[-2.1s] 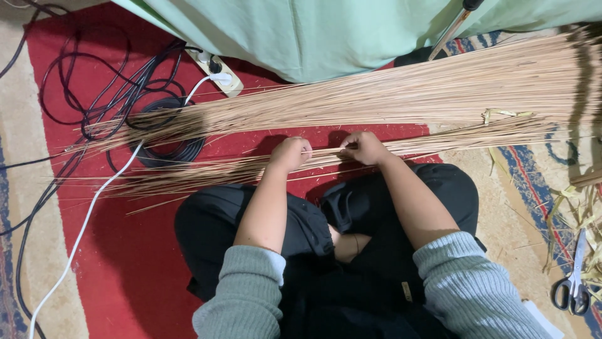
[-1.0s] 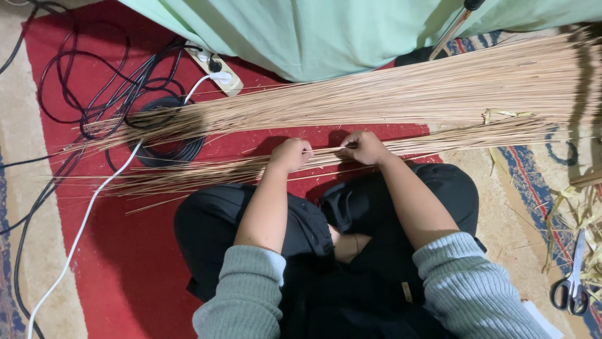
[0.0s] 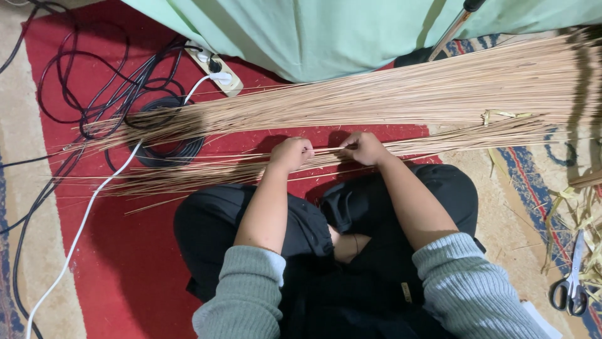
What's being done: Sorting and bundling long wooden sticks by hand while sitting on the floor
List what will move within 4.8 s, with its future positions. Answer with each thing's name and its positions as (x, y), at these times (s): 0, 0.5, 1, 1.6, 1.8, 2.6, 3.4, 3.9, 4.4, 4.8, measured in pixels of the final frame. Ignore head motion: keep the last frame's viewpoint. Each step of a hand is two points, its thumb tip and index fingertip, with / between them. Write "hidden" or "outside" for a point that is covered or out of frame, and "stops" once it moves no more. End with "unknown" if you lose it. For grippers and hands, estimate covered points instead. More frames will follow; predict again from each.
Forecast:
left hand: (310, 154)/(311, 153) (309, 154)/(310, 153) (307, 160)/(308, 156) (313, 147)/(312, 145) (312, 147)/(312, 145) (314, 168)/(312, 154) (314, 131)/(310, 127) (318, 124)/(313, 122) (280, 117)/(273, 116) (263, 131)/(260, 129)
right hand: (338, 154)/(339, 148) (340, 150)/(339, 146) (340, 151)/(339, 147) (341, 151)/(338, 148) (341, 151)/(339, 146) (340, 165)/(341, 147) (340, 125)/(341, 126) (341, 118)/(341, 117) (355, 109)/(352, 108) (357, 113)/(352, 111)

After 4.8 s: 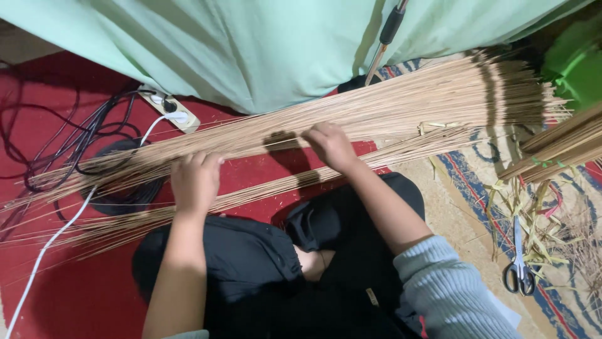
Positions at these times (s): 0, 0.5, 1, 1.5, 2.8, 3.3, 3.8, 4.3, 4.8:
single thin wooden stick: (282, 142) (278, 152) (278, 149) (280, 152) (280, 152) (281, 157) (283, 157) (287, 165) hidden
left hand: (221, 164)/(218, 162) (237, 169)/(235, 170) (226, 160)/(223, 168) (254, 165)/(250, 165) (163, 180)/(163, 181) (30, 277)/(43, 280) (103, 197)/(99, 199) (256, 174)/(258, 178) (246, 185)/(249, 187)
right hand: (308, 138)/(303, 136) (310, 144)/(308, 143) (336, 139)/(341, 138) (343, 140)/(339, 135) (349, 140)/(342, 141) (345, 144)/(336, 143) (328, 153)/(321, 151) (330, 160)/(323, 156) (339, 168)/(336, 165)

